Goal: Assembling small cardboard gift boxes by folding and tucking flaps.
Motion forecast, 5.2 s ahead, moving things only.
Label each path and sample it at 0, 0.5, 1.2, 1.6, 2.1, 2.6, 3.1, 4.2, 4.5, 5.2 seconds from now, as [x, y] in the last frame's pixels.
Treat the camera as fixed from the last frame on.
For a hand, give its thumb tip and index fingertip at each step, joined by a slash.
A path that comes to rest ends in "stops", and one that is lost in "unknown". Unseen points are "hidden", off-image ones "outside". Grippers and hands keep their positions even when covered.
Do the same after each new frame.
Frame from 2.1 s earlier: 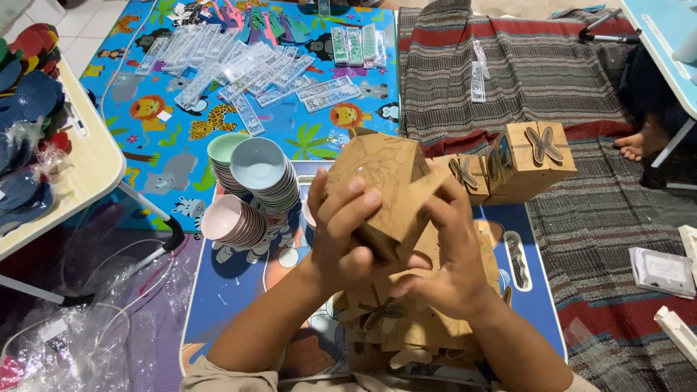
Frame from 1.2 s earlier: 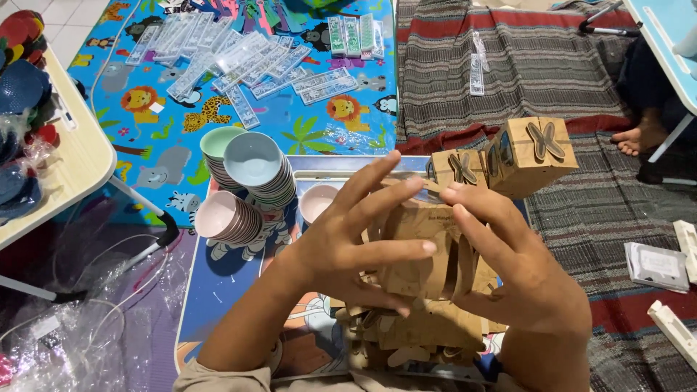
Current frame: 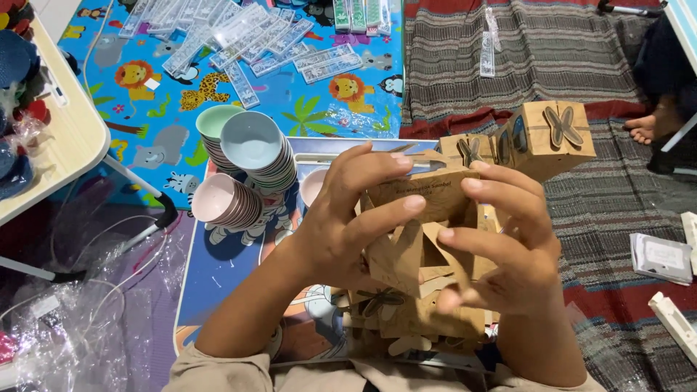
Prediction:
brown cardboard gift box: [423, 218] [410, 220] [404, 220] [390, 208] [394, 212] [389, 206] [391, 197] [394, 232] [397, 224] [404, 228]
left hand: [416, 284]/[415, 206] [403, 263]/[414, 220] [398, 265]/[388, 223] [396, 263]/[401, 249] [379, 265]/[380, 254] [397, 264]/[402, 271] [416, 298]/[426, 307] [383, 269]/[423, 183] [384, 253]/[414, 167] [384, 283]/[374, 195]
right hand: [448, 307]/[446, 237] [432, 307]/[433, 243] [431, 310]/[426, 238] [429, 308]/[428, 240] [440, 312]/[436, 241] [439, 257]/[422, 229] [431, 254]/[436, 237] [417, 239]/[413, 205] [454, 224]/[458, 183] [431, 285]/[429, 248]

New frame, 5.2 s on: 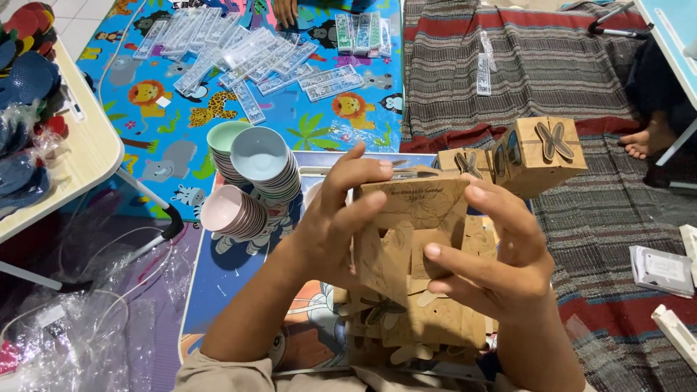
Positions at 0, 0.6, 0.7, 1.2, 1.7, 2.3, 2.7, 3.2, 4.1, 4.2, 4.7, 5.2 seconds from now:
brown cardboard gift box: [409, 231] [418, 197] [431, 196] [403, 246] [389, 187] [387, 184] [388, 183] [381, 180] [396, 187] [397, 188] [397, 203] [393, 158]
left hand: [391, 283]/[382, 198] [366, 305]/[374, 183] [365, 269]/[383, 184] [385, 318]/[412, 204] [415, 229]/[413, 217] [416, 229]/[419, 239] [416, 233]/[417, 235] [410, 227]/[412, 223] [425, 237]/[423, 228] [424, 241]/[425, 230] [419, 272]/[412, 236] [364, 206]/[361, 123]
right hand: [436, 285]/[433, 250] [456, 231]/[462, 201] [473, 222]/[474, 202] [464, 247]/[447, 229] [430, 246]/[428, 236] [441, 221]/[443, 224] [427, 231]/[447, 219] [434, 214]/[449, 198] [431, 213]/[459, 182] [432, 214]/[457, 187] [437, 232]/[445, 164] [466, 240]/[494, 173]

